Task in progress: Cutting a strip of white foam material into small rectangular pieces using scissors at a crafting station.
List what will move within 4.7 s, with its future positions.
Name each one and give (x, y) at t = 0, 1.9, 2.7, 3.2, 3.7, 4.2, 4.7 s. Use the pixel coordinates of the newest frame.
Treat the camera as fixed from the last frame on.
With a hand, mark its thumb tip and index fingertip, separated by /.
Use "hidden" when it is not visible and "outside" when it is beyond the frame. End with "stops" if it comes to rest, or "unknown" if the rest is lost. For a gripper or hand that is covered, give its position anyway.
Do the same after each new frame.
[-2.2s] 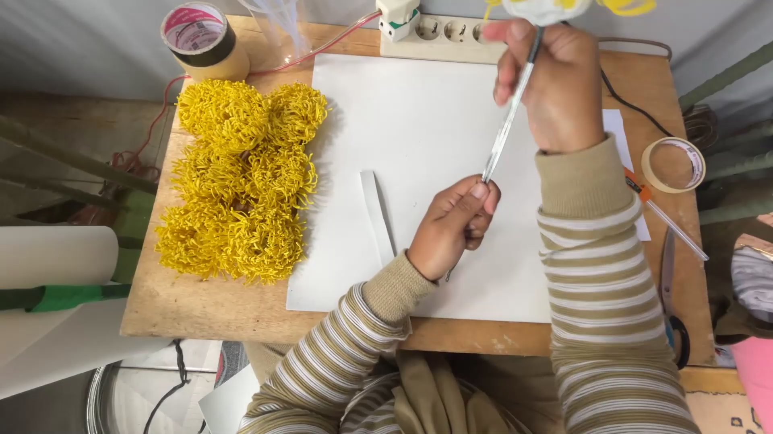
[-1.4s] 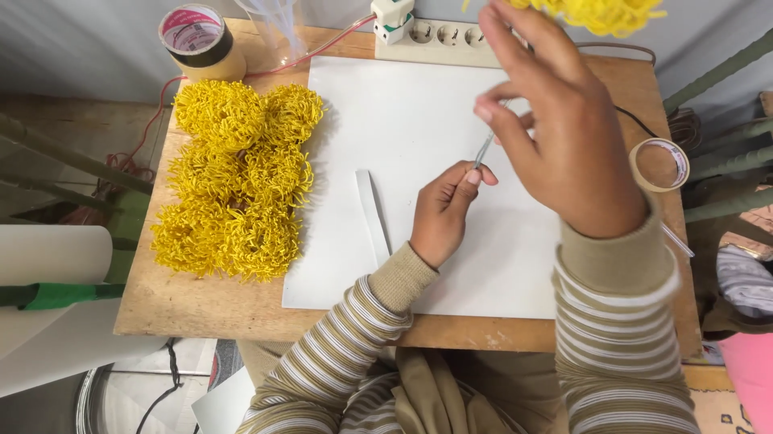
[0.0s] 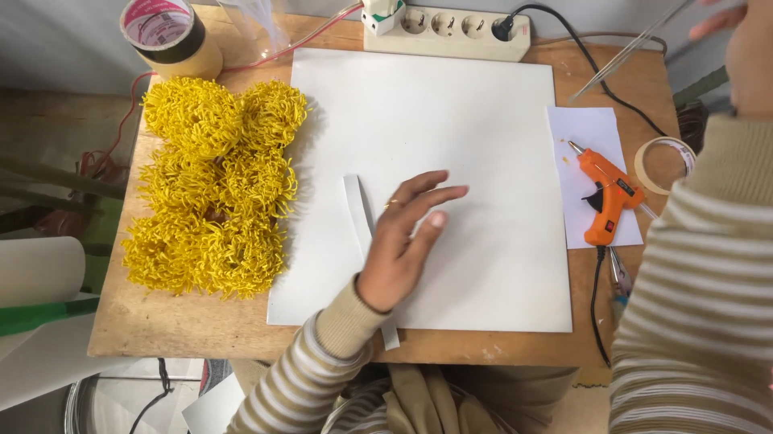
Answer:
yellow flower on wire stem: (628, 51) hidden (592, 48) (626, 104) stops
white foam strip: (364, 241) (364, 241) (364, 241) (364, 241) (364, 241) (364, 241) (377, 232)
left hand: (440, 213)/(461, 188) (359, 232)/(369, 220) (347, 236)/(363, 232) (356, 261)/(353, 264) (425, 304)/(426, 300) (403, 286)/(362, 250) (382, 262)/(389, 237)
right hand: (730, 39)/(690, 26) (695, 41)/(699, 57) (617, 105)/(635, 93) (687, 67)/(698, 44) unknown

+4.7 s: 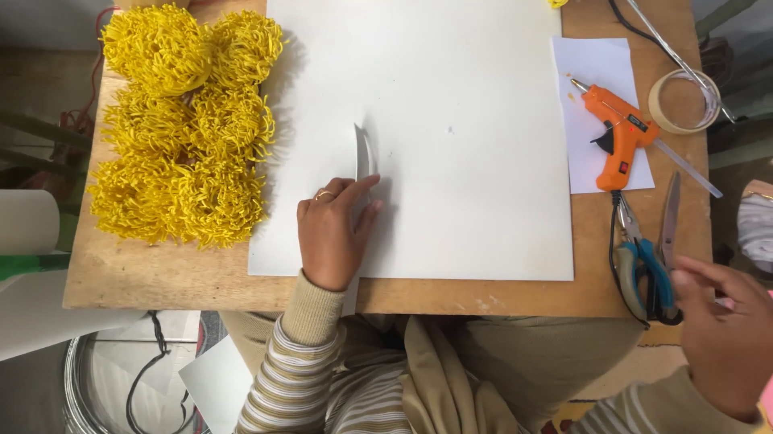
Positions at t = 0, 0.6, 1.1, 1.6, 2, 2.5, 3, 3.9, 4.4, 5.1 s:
white foam strip: (364, 171) (376, 235) (385, 256) (382, 257) (383, 256) (382, 218) (389, 232) (402, 255) stops
black-handled scissors: (668, 251) (668, 251) (667, 255) (705, 274) (734, 365) (616, 301) (520, 271) (499, 255) (500, 254) (498, 263)
left hand: (370, 206)/(376, 178) (386, 217)/(402, 202) (397, 225)/(402, 186) (388, 229)/(400, 187) (405, 220)/(418, 197) (406, 191)/(437, 160) (425, 207)/(446, 172) (440, 248)/(469, 206) (444, 250)/(470, 207) (440, 250)/(468, 213)
right hand: (679, 269)/(684, 258) (675, 283)/(678, 278) (676, 302)/(677, 301) (732, 326)/(729, 313) (730, 374)/(705, 342) (559, 342)/(551, 322) (539, 351)/(524, 334) (514, 320)/(521, 321) (516, 318)/(520, 321) (513, 323)/(515, 326)

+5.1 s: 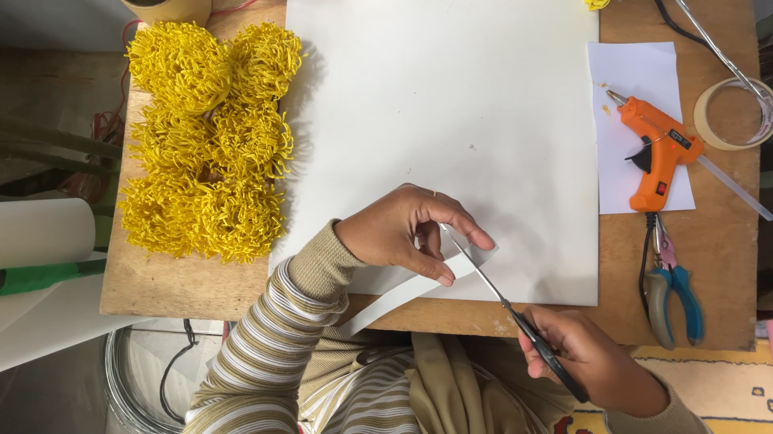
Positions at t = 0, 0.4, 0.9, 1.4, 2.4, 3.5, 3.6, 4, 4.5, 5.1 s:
white foam strip: (413, 287) (407, 286) (394, 269) (410, 282) (414, 235) (420, 232) (420, 233) (419, 235) (402, 241) (418, 205)
black-handled scissors: (512, 312) (511, 318) (546, 313) (519, 310) (517, 247) (520, 249) (520, 249) (517, 252) (530, 265) (576, 278)
left hand: (453, 284)/(483, 248) (453, 272)/(482, 232) (442, 234)/(438, 195) (447, 250)/(473, 222) (454, 209)/(487, 175) (462, 210)/(495, 175) (462, 211)/(495, 175) (462, 212)/(496, 178) (449, 209)/(482, 177) (422, 221)/(407, 181)
right hand: (528, 351)/(530, 353) (525, 350)/(532, 359) (555, 363)/(544, 353) (527, 351)/(538, 351) (545, 271)/(545, 294) (548, 288)/(548, 296) (539, 292)/(548, 297) (531, 293)/(545, 300) (540, 302)/(556, 313) (601, 322)/(589, 330)

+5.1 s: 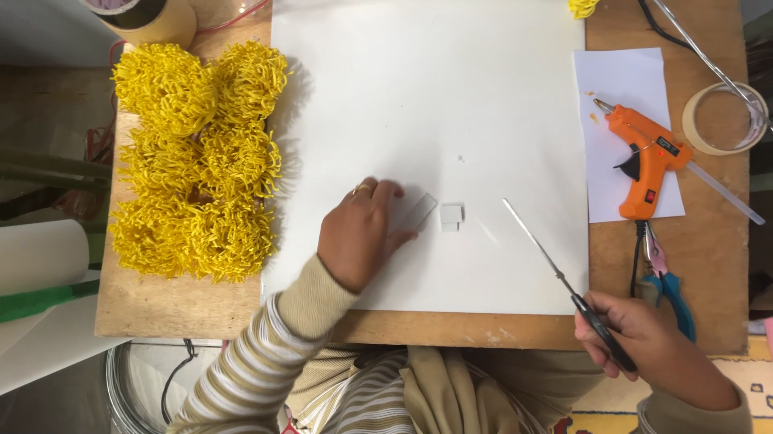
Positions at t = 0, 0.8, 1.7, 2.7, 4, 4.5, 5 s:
white foam strip: (408, 219) (383, 282) (397, 293) (385, 264) (407, 285) (417, 290) (416, 289)
black-handled scissors: (568, 287) (521, 312) (504, 296) (566, 303) (519, 306) (512, 301) (512, 300)
left hand: (413, 235)/(396, 196) (423, 249)/(440, 231) (434, 273)/(460, 244) (416, 232)/(421, 201) (428, 264)/(456, 241) (435, 281)/(457, 249) (434, 283)/(459, 252)
right hand: (593, 332)/(581, 340) (525, 353)/(543, 348) (513, 335)/(549, 331) (588, 343)/(591, 355) (530, 356)/(557, 333) (525, 337)/(557, 326) (525, 341)/(562, 325)

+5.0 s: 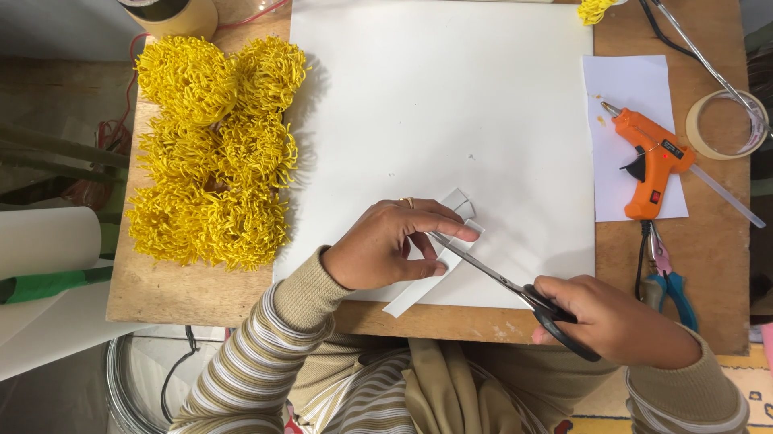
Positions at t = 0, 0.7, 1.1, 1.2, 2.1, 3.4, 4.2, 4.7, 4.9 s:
white foam strip: (429, 276) (407, 246) (415, 226) (416, 228) (434, 275) (431, 268) (422, 237) (417, 250) (426, 256)
black-handled scissors: (519, 293) (558, 297) (545, 296) (545, 296) (520, 283) (514, 280) (559, 291) (536, 302) (524, 299)
left hand: (446, 271)/(472, 239) (424, 221)/(424, 194) (417, 241)/(409, 220) (417, 244)/(419, 211) (444, 261)/(479, 233) (438, 262)/(470, 224) (418, 253)/(400, 246) (426, 261)/(438, 233) (436, 271)/(450, 235)
right hand: (532, 334)/(569, 318) (567, 336)/(594, 339) (570, 332)/(580, 336) (567, 331)/(579, 335) (536, 328)/(570, 308) (546, 312)/(557, 319) (582, 328)/(567, 333) (553, 354)/(571, 340) (540, 353)/(565, 328)

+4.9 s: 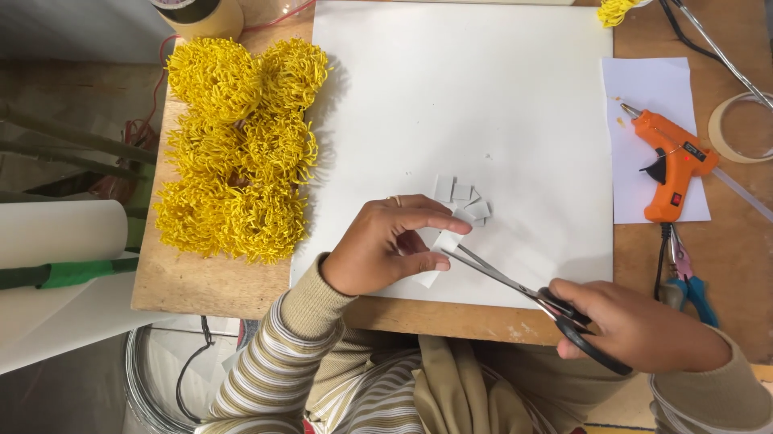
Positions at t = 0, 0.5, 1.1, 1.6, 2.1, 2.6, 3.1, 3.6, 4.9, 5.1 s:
white foam strip: (442, 250) (445, 253) (448, 252) (427, 213) (418, 216) (447, 241) (455, 247) (468, 230) (457, 221) (449, 229)
black-handled scissors: (539, 298) (535, 290) (537, 290) (575, 288) (562, 296) (539, 295) (539, 294) (547, 289) (525, 279) (527, 278)
left hand: (452, 264)/(467, 228) (456, 274)/(476, 228) (458, 271)/(481, 226) (429, 232)/(440, 188) (415, 231)/(428, 228) (450, 263)/(474, 232) (457, 277)/(485, 234) (461, 262)/(482, 191) (447, 246)/(465, 160) (448, 245)/(451, 148)
right hand: (554, 352)/(580, 328) (558, 324)/(588, 316) (550, 325)/(587, 321) (583, 329)/(618, 334) (574, 336)/(596, 335) (559, 335)/(584, 322) (562, 326)/(591, 323) (573, 320)/(596, 323) (534, 312)/(559, 319) (536, 310)/(560, 319)

